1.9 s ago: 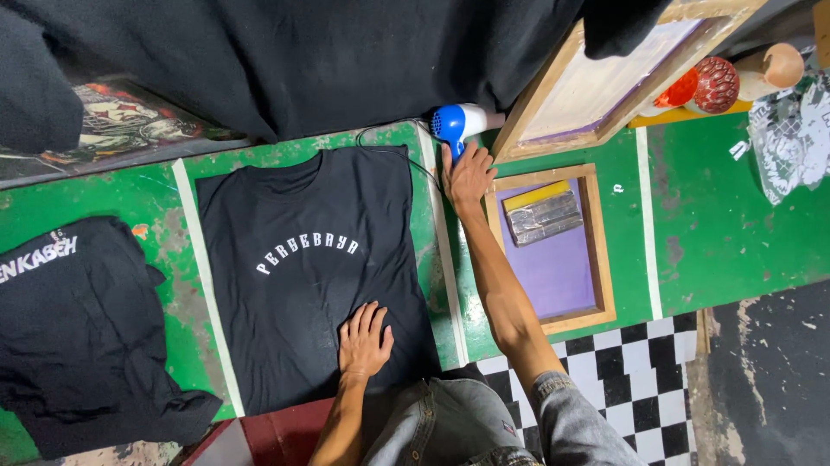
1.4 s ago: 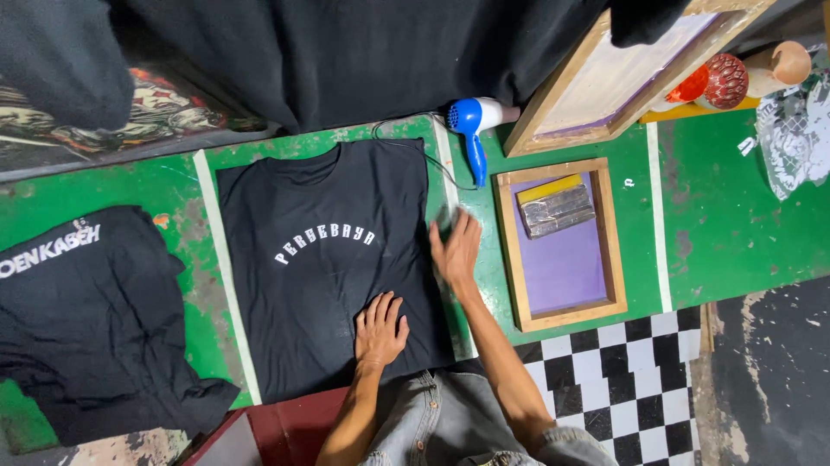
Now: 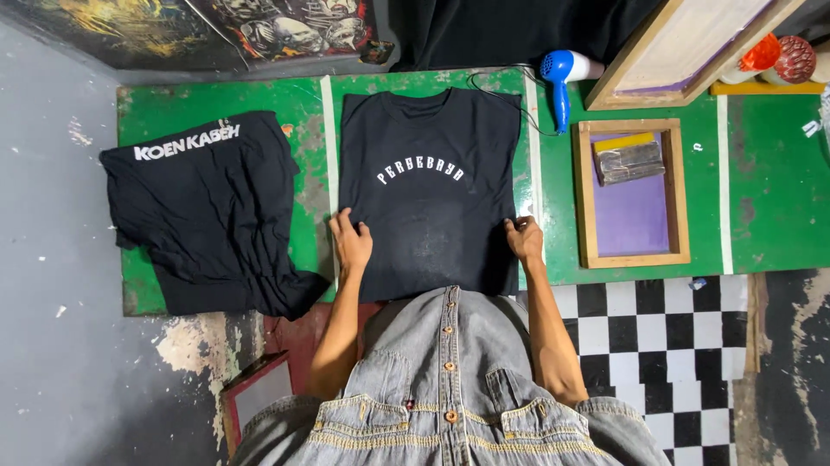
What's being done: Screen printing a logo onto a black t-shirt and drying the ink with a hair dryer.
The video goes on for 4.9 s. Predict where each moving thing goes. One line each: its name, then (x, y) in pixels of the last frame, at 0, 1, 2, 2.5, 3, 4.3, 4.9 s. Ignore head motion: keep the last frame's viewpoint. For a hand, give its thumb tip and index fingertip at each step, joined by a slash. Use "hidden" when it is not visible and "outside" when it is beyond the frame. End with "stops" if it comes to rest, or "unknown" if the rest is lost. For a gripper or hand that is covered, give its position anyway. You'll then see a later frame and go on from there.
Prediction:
black t-shirt with arched PERSEBAYA print: (428, 194) (434, 213) (684, 321) (772, 343) outside (809, 167) (809, 167)
left hand: (365, 223)/(353, 208) (392, 252)/(382, 248) (626, 288)/(630, 274) (740, 282)/(741, 272) (826, 254)/(820, 247) (790, 219)/(765, 213) (785, 232)/(775, 223)
right hand: (506, 218)/(516, 221) (496, 266)/(501, 268) (798, 399)/(802, 396) outside outside outside outside

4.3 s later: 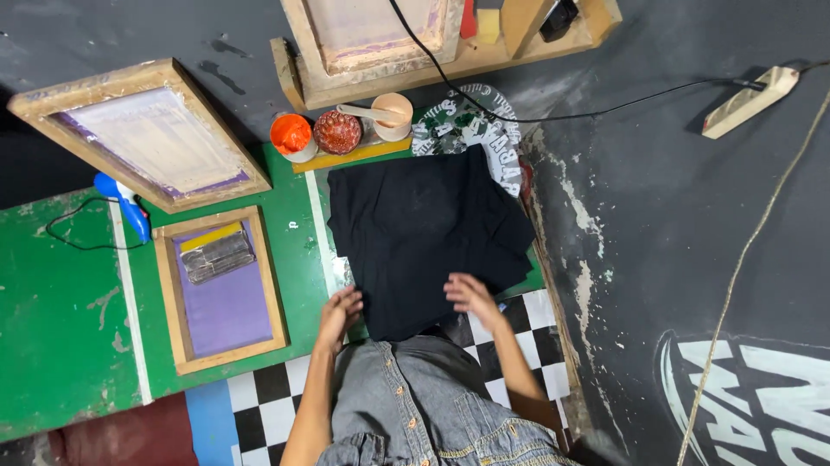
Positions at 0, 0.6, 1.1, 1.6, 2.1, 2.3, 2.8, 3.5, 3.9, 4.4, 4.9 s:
left hand: (351, 292)/(349, 285) (297, 321)/(302, 310) (183, 384)/(190, 370) (108, 415)/(120, 400) outside outside outside outside outside outside (59, 376)/(81, 378)
right hand: (456, 275)/(451, 273) (429, 269)/(427, 262) (277, 344)/(282, 335) (190, 353)/(198, 348) (57, 373)/(70, 366) (7, 377)/(20, 371) outside outside outside outside/(9, 344) outside

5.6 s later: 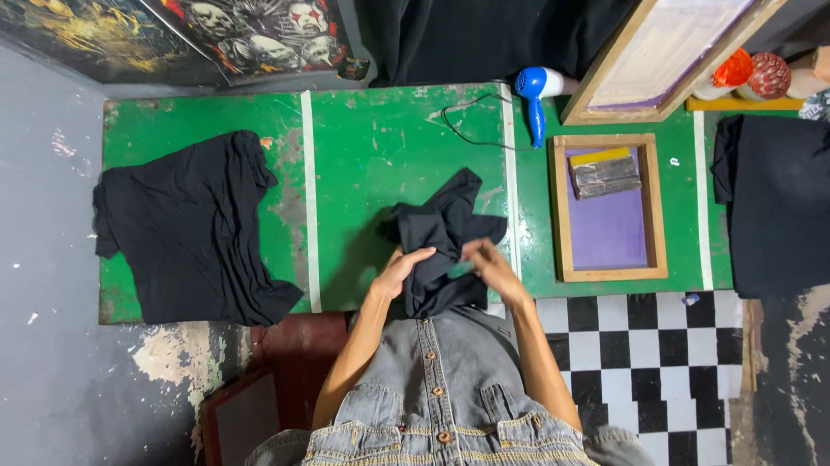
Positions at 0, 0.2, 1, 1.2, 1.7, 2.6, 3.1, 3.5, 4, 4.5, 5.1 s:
black t-shirt with KOEN KABEH print: (444, 243) (439, 253) (422, 236) (434, 244) (446, 245) (417, 214) (436, 233) (432, 213) (430, 227) (436, 235) (445, 263)
left hand: (434, 249)/(426, 242) (438, 258)/(433, 247) (451, 255)/(427, 234) (412, 223)/(413, 240) (433, 248)/(410, 199) (472, 233)/(479, 212) (420, 201)/(422, 191) (475, 258)/(467, 236) (472, 253)/(465, 215) (430, 213)/(432, 227) (437, 227)/(447, 222)
right hand: (465, 250)/(460, 253) (468, 220)/(476, 231) (450, 209)/(441, 213) (469, 205)/(467, 204) (471, 228)/(483, 234) (471, 238)/(459, 224) (480, 240)/(475, 245) (481, 238)/(490, 191) (471, 259)/(478, 206) (464, 262)/(458, 254) (480, 261)/(478, 268)

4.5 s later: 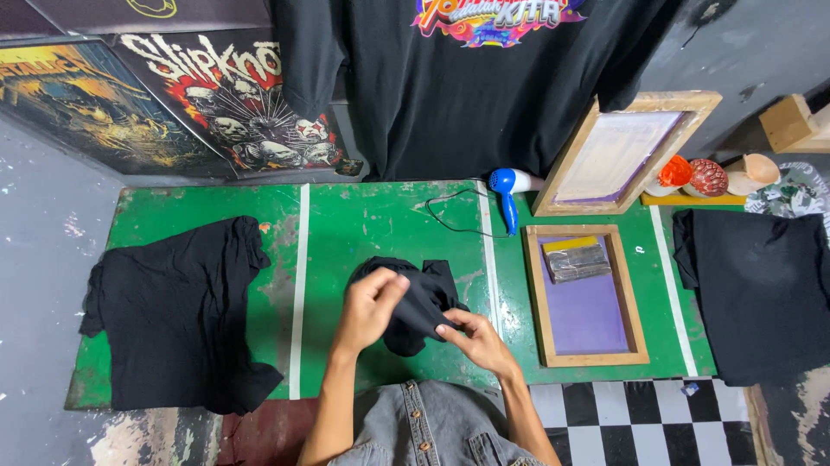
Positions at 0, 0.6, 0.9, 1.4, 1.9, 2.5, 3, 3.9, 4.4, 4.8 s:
black t-shirt with KOEN KABEH print: (412, 304) (419, 330) (419, 317) (429, 303) (429, 299) (421, 309) (436, 303) (437, 305) (443, 322) (459, 298)
left hand: (405, 283)/(406, 296) (409, 294)/(417, 290) (429, 287)/(423, 259) (438, 309)/(428, 299) (441, 320)/(420, 303) (453, 344)/(440, 339) (450, 338)/(443, 313) (452, 354)/(426, 351) (437, 311)/(473, 326) (435, 298)/(449, 300)
right hand: (440, 332)/(435, 324) (454, 331)/(453, 337) (452, 327)/(453, 327) (450, 332)/(472, 266) (452, 332)/(482, 265) (449, 342)/(455, 270) (475, 331)/(482, 260) (492, 282)/(500, 272) (495, 329)/(471, 336) (498, 313)/(491, 303)

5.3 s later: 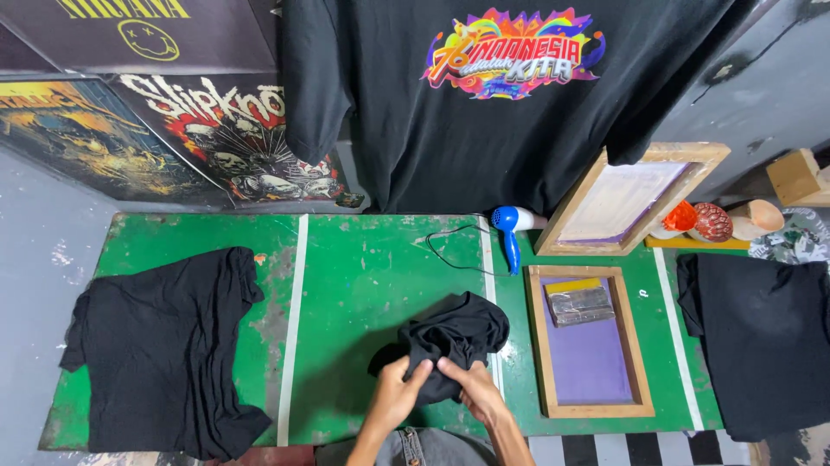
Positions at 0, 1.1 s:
left hand: (424, 366)/(428, 370) (416, 369)/(408, 340)
right hand: (447, 361)/(443, 367) (470, 366)/(470, 358)

